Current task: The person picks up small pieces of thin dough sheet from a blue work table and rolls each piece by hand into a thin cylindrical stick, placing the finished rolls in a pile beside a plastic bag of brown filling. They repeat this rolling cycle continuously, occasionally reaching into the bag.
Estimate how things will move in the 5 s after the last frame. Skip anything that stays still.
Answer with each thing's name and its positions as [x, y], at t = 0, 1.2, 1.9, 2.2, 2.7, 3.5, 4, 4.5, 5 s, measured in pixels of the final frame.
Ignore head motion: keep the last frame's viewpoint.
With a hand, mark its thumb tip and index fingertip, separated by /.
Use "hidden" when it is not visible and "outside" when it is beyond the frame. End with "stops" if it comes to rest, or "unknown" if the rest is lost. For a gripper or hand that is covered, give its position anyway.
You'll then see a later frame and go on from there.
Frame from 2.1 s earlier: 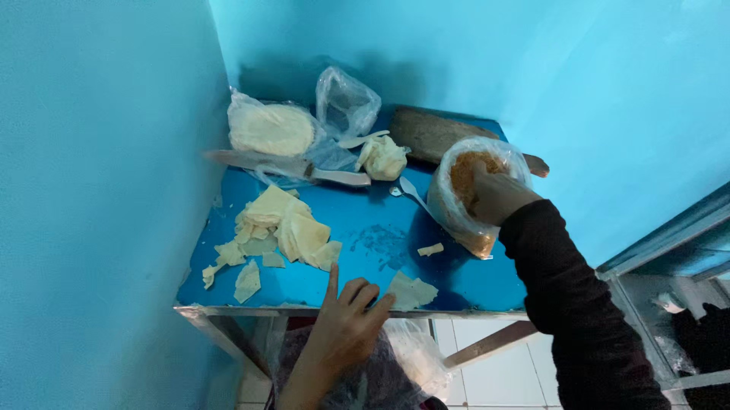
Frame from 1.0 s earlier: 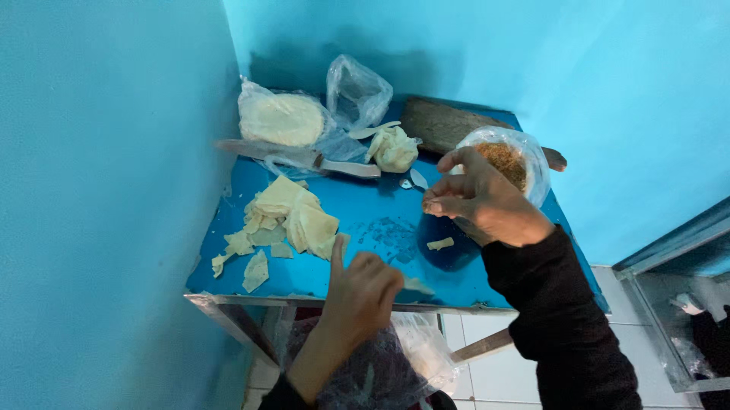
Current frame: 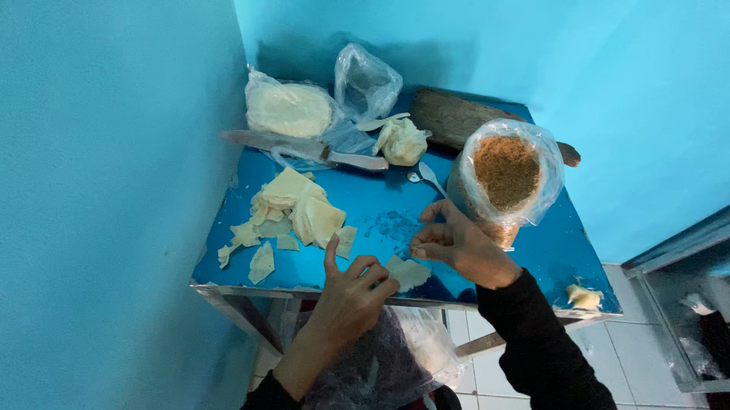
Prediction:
thin pale dough piece: [407, 273] [375, 278] [383, 279] [381, 284] [369, 287] [388, 292] [384, 278] [362, 256] [363, 239]
left hand: [385, 286]/[391, 291] [365, 297]/[360, 298] [375, 292]/[368, 291] [368, 301]/[370, 292] [357, 306]/[364, 299] [376, 288]/[381, 290] [369, 282]/[371, 275] [351, 282]/[354, 263] [317, 224]/[309, 202]
right hand: [417, 249]/[423, 222] [400, 299]/[393, 266] [413, 295]/[398, 269] [409, 304]/[393, 282] [383, 317]/[379, 269] [398, 292]/[391, 249] [398, 285]/[386, 254] [384, 273]/[368, 243] [376, 244]/[367, 212]

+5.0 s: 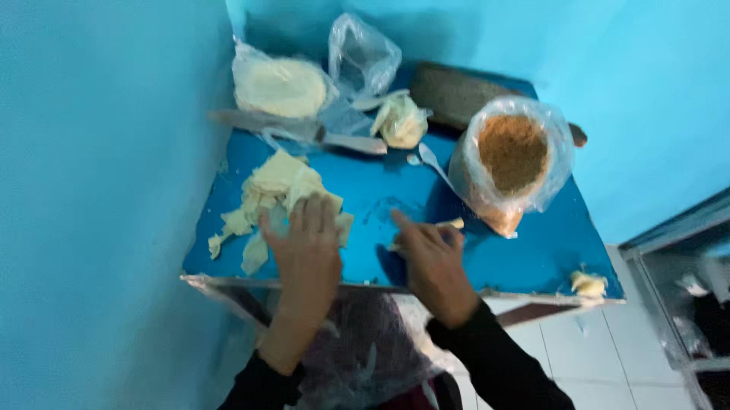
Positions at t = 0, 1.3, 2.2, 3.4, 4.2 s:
thin pale dough piece: [397, 246] [480, 233] stops
thin pale dough piece: [343, 228] [394, 250] [404, 260] [391, 258] [393, 255]
left hand: [336, 226]/[326, 198] [387, 235]/[391, 228] [396, 288]/[393, 264] [365, 290]/[365, 264] [385, 278]/[369, 263]
right hand: [411, 250]/[402, 210] [414, 245]/[413, 201] [486, 276]/[484, 235] [401, 253]/[363, 228] [505, 145]/[505, 111]

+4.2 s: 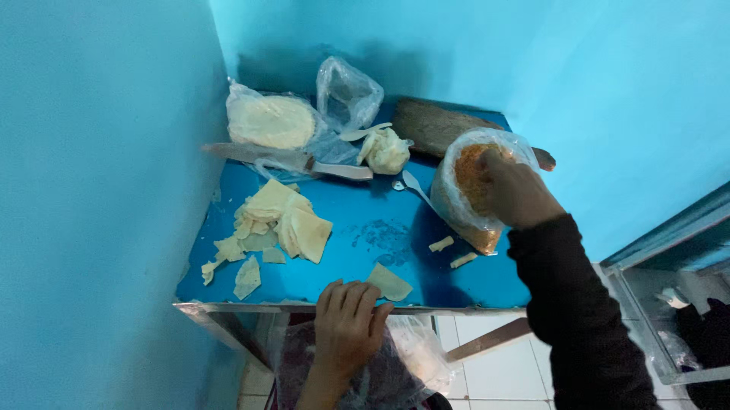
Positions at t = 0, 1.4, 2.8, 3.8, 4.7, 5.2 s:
thin pale dough piece: [389, 282] [377, 280] [386, 277] [384, 280] [381, 276] [383, 265]
left hand: [390, 304]/[376, 291] [362, 290]/[357, 288] [375, 295]/[379, 288] [371, 274]/[375, 277] [368, 295]/[368, 287] [325, 237]/[318, 212]
right hand: [484, 186]/[482, 159] [390, 288]/[379, 259] [405, 308]/[390, 256] [390, 282]/[379, 233] [399, 285]/[382, 247] [395, 273]/[391, 235]

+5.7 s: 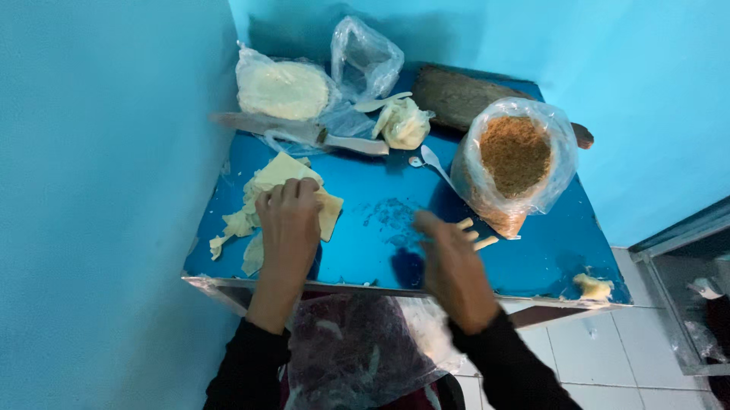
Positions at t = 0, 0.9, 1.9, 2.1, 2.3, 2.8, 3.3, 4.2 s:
thin pale dough piece: hidden [324, 208] [378, 254] [385, 261] [387, 263] [393, 261] [462, 220] [398, 272]
thin pale dough piece: hidden hidden hidden hidden hidden [388, 259] [323, 227] [303, 233]
left hand: [320, 201]/[315, 190] [314, 200]/[310, 192] [370, 249]/[374, 236] [377, 257]/[383, 250] [376, 259]/[383, 257] [388, 275]/[385, 276] [314, 220]/[306, 214] [379, 298]/[379, 282]
right hand: [424, 244]/[420, 217] [338, 205]/[352, 181] [390, 249]/[409, 213] [393, 258]/[412, 225] [396, 259]/[412, 230] [391, 276]/[411, 237] [455, 238]/[488, 207] [449, 268]/[413, 238]

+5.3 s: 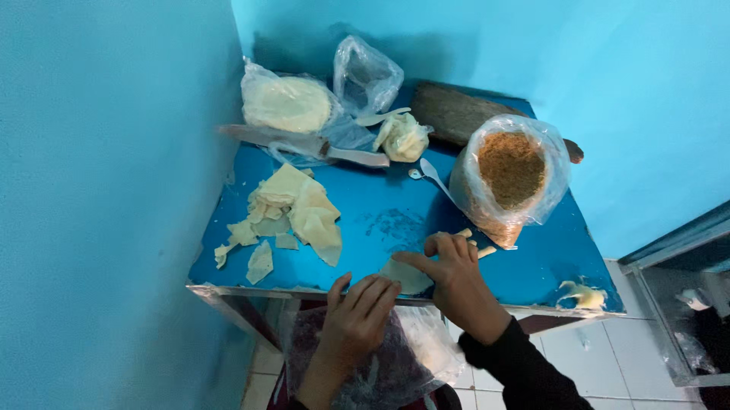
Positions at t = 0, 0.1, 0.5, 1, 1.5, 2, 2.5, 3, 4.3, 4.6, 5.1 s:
thin pale dough piece: [406, 277] [405, 277] [403, 277] [402, 278] [403, 282] [399, 281] [394, 280] [389, 279] [396, 279] stops
left hand: [388, 300]/[395, 285] [389, 299]/[395, 284] [386, 303]/[392, 285] [386, 302]/[392, 285] [383, 309]/[390, 291] [384, 308]/[382, 292] [373, 297]/[360, 279] [373, 290]/[363, 286] [383, 301]/[389, 287] [384, 295]/[384, 289] [382, 291]/[387, 277]
right hand: [432, 278]/[398, 256] [422, 275]/[391, 253] [431, 266]/[393, 253] [419, 275]/[394, 255] [507, 182]/[500, 162] [492, 187]/[505, 148] [501, 173]/[526, 127] [401, 286]/[394, 248] [426, 293]/[408, 240] [416, 297]/[403, 249] [401, 281]/[391, 226]

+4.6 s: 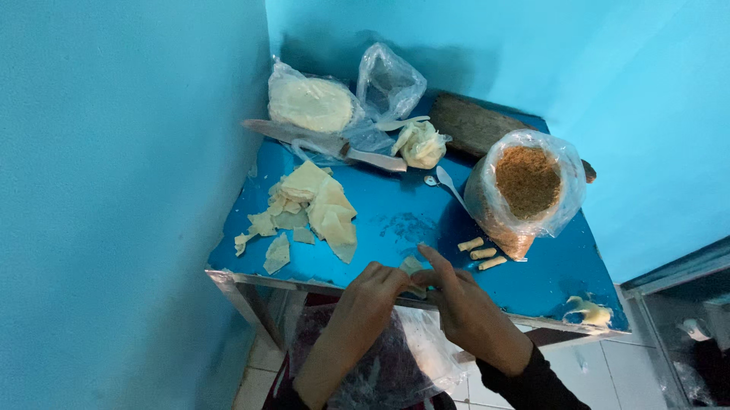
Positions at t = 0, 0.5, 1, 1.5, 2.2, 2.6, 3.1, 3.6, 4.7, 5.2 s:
thin pale dough piece: [413, 277] [413, 275] [412, 278] [411, 279] [410, 261] [474, 254] [468, 252] stops
thin pale dough piece: [341, 240] [341, 240] [341, 240] [341, 240] [341, 240] [346, 244] [399, 240] [414, 275] [398, 285] [386, 281]
left hand: [400, 291]/[400, 285] [397, 288]/[404, 275] [402, 270]/[399, 270] [395, 280]/[400, 274] [392, 250]/[372, 211] [334, 226]/[326, 223] [381, 242]/[381, 233] [388, 300]/[400, 283] [379, 312]/[387, 297] [374, 310]/[382, 298]
right hand: [432, 295]/[423, 247] [417, 279]/[412, 226] [418, 278]/[419, 221] [424, 280]/[423, 233] [424, 278]/[419, 230] [491, 269]/[488, 229] [408, 244]/[431, 207] [457, 284]/[438, 252] [561, 346]/[534, 319] [413, 280]/[385, 255]

